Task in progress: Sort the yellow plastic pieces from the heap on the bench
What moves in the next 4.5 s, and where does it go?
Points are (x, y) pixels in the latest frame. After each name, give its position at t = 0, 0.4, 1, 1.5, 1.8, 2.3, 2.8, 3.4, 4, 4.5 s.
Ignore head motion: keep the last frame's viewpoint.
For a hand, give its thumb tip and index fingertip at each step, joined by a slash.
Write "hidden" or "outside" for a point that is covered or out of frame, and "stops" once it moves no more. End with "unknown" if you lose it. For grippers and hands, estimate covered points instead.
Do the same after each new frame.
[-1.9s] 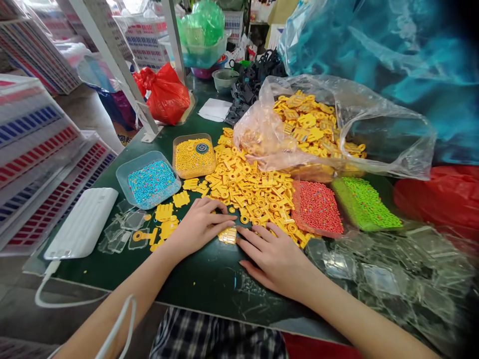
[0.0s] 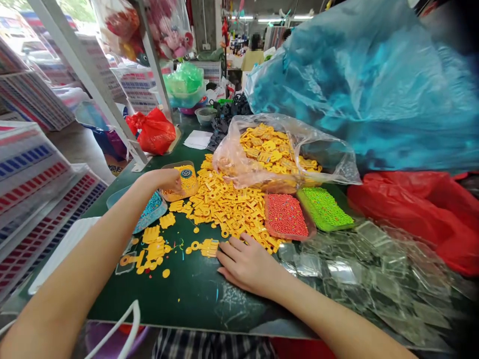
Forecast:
left hand: (183, 195)/(177, 192) (212, 215)/(208, 218) (218, 246)/(219, 245) (210, 239)/(211, 242) (198, 219)/(199, 223) (179, 193)/(178, 192) (183, 177)/(170, 184) (214, 245)/(214, 245) (206, 239)/(210, 238) (202, 243)/(207, 243)
right hand: (216, 267)/(220, 258) (216, 269)/(220, 260) (217, 266)/(221, 262) (215, 267)/(219, 263) (215, 264)/(217, 262) (214, 260)/(216, 258) (286, 192)/(274, 190) (287, 226)/(286, 226) (281, 224)/(285, 228) (284, 227)/(279, 209)

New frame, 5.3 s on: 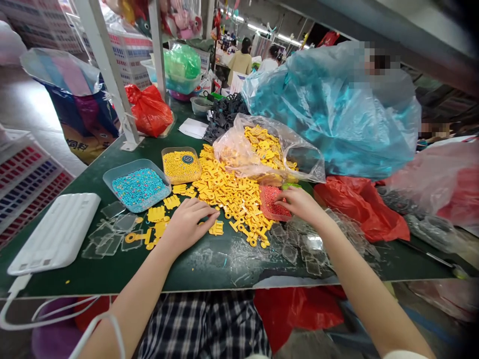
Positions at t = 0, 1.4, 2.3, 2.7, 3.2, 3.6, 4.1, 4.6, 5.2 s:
left hand: (218, 214)/(217, 217) (216, 220)/(213, 223) (215, 220)/(214, 221) (229, 223)/(227, 223) (217, 204)/(214, 207) (225, 207)/(223, 207) (224, 203)/(231, 201) (222, 207)/(224, 208) (222, 205)/(230, 201)
right hand: (275, 202)/(274, 204) (216, 232)/(215, 230) (222, 222)/(218, 221) (246, 202)/(241, 200) (257, 200)/(249, 198) (253, 204)/(244, 201) (236, 220)/(226, 212) (230, 223)/(228, 219) (231, 218)/(229, 218)

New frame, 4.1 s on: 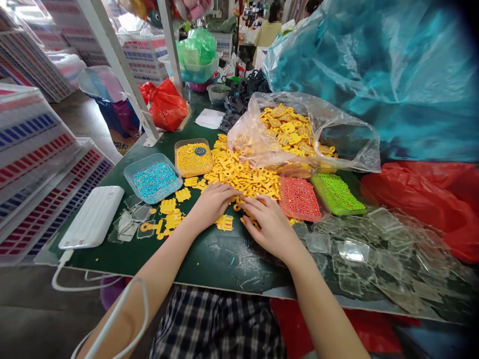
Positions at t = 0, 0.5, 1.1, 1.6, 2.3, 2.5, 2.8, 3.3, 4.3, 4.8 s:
left hand: (233, 197)/(242, 194) (231, 202)/(234, 203) (232, 199)/(242, 195) (236, 198)/(240, 197) (238, 199)/(241, 200) (237, 200)/(238, 202) (237, 199)/(239, 202) (240, 196)/(239, 199) (242, 200)/(242, 201) (243, 183)/(240, 182)
right hand: (244, 216)/(234, 207) (239, 219)/(238, 214) (240, 214)/(239, 213) (243, 215)/(244, 218) (244, 216)/(243, 218) (244, 215)/(243, 218) (244, 215)/(243, 218) (245, 213)/(243, 216) (247, 213)/(246, 216) (241, 209)/(240, 209)

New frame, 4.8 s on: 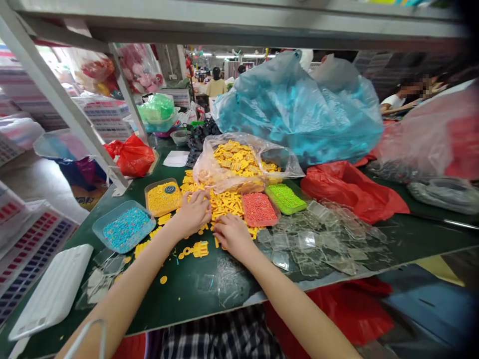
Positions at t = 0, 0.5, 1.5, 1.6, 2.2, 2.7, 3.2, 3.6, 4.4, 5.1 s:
left hand: (210, 210)/(209, 209) (253, 204)/(249, 200) (179, 231)/(184, 223) (181, 231)/(185, 223) (192, 239)/(197, 238) (195, 240)/(199, 241) (198, 241)/(200, 244) (198, 241)/(200, 243) (197, 240)/(199, 244) (195, 237)/(198, 240)
right hand: (213, 233)/(213, 233) (301, 180)/(295, 183) (287, 198)/(288, 192) (286, 197)/(287, 192) (219, 246)/(221, 247) (199, 258)/(202, 257) (199, 259)/(201, 257) (203, 254)/(203, 252) (295, 196)/(299, 197) unknown

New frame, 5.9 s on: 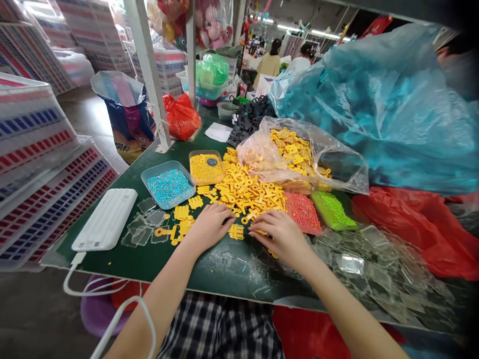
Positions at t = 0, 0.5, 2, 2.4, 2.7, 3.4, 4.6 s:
left hand: (234, 220)/(234, 222) (234, 220)/(233, 223) (206, 171)/(202, 171) (211, 167)/(200, 168) (240, 190)/(229, 194) (245, 239)/(241, 239) (245, 242)/(249, 233)
right hand: (253, 231)/(252, 230) (239, 235)/(237, 236) (246, 236)/(244, 237) (247, 231)/(247, 233) (251, 221)/(249, 223) (302, 240)/(295, 241) (258, 258)/(262, 234)

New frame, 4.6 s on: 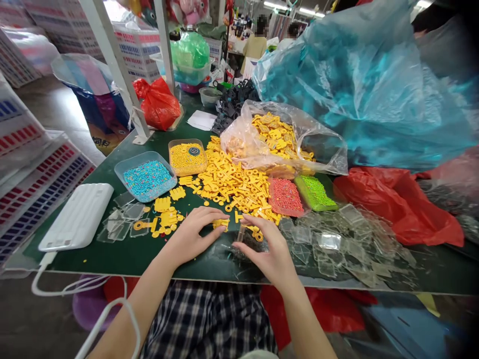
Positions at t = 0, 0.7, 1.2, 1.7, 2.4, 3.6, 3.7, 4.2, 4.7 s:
clear plastic cover: (245, 235) (229, 231) (222, 224) (221, 223) (220, 222) hidden hidden hidden hidden
left hand: (224, 228)/(229, 219) (224, 226)/(230, 217) (227, 235)/(230, 217) (220, 229)/(226, 216) (220, 230)/(223, 214) (201, 200)/(204, 193) (194, 193)/(197, 190) (197, 200)/(203, 196) (206, 186)/(211, 186)
right hand: (235, 242)/(239, 218) (222, 237)/(222, 229) (229, 220)/(232, 208) (232, 220)/(231, 211) (226, 227)/(225, 215) (275, 121)/(288, 108) (258, 129)/(267, 114) (211, 191)/(211, 187) (222, 190)/(217, 184)

